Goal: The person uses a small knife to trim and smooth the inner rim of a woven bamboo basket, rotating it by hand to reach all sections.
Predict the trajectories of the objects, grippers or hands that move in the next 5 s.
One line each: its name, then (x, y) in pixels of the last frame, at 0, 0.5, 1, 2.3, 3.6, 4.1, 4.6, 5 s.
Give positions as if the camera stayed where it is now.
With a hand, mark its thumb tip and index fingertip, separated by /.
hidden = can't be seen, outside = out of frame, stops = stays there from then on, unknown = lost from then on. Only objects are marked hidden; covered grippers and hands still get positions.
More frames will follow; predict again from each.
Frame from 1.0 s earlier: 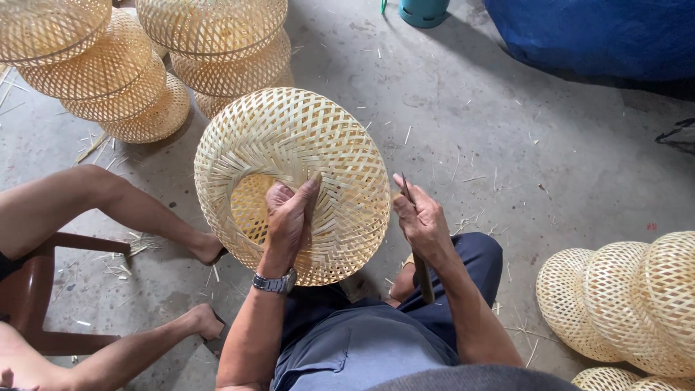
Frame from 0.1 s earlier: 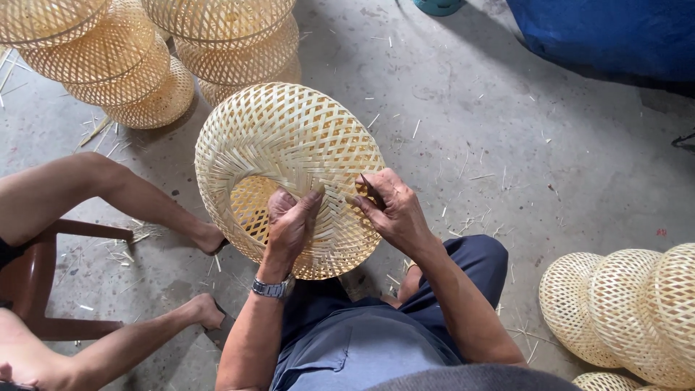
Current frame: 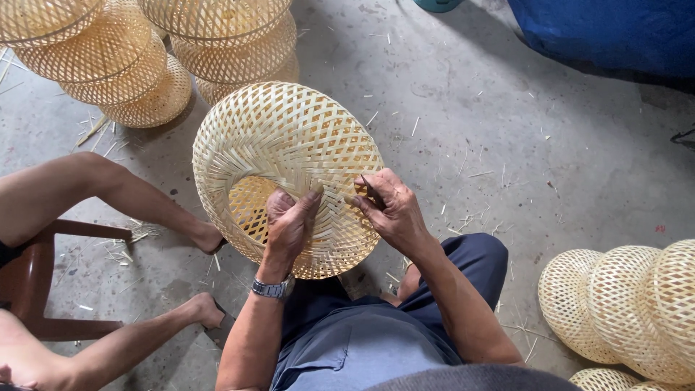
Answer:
round woven bamboo basket: (288, 180) (292, 181) (289, 181) (282, 181) (282, 180) (282, 182) (304, 189) (308, 190)
small knife with long wooden handle: (400, 220) (411, 220) (415, 227) (410, 222) (411, 224) (427, 221) (436, 216) (451, 224)
left hand: (314, 192)/(302, 209) (329, 197)/(330, 189) (333, 196)/(333, 184) (330, 194)/(331, 185) (325, 199)/(328, 188) (325, 194)/(329, 190) (323, 191)/(332, 176) (319, 188)/(328, 178)
right hand: (355, 200)/(356, 179) (363, 198)/(365, 167) (353, 202)/(348, 165) (358, 196)/(363, 154) (357, 203)/(363, 156) (357, 210)/(351, 167) (375, 214)/(349, 194) (419, 164)/(420, 142)

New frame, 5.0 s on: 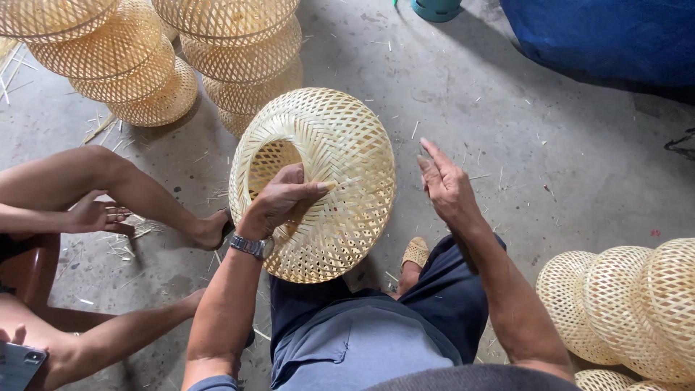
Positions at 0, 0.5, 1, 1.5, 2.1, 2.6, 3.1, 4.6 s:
round woven bamboo basket: (312, 185) (304, 175) (298, 179) (303, 175) (301, 178) (302, 177) (302, 179) (297, 170)
small knife with long wooden handle: (452, 220) (388, 224) (378, 216) (411, 223) (390, 230) (381, 236) (388, 234) (418, 242)
left hand: (323, 183)/(331, 173) (340, 196)/(345, 187) (336, 198)/(343, 185) (321, 185)/(329, 187) (333, 171)/(336, 174) (329, 170)/(335, 165) (325, 172)/(328, 166) (318, 175)/(322, 165)
right hand: (421, 161)/(422, 140) (356, 193)/(360, 180) (350, 189)/(353, 180) (367, 194)/(386, 159) (354, 207)/(353, 188) (345, 213)/(344, 192) (356, 208)/(355, 188) (408, 215)/(398, 194)

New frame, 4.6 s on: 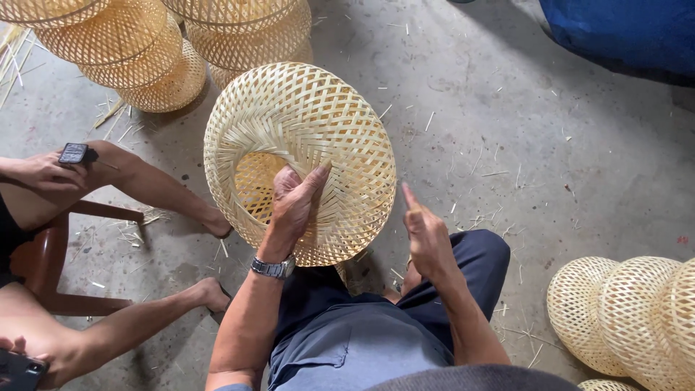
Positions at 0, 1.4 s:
small knife with long wooden handle: (424, 241) (410, 212)
right hand: (414, 213)/(405, 190) (379, 177)/(371, 152)

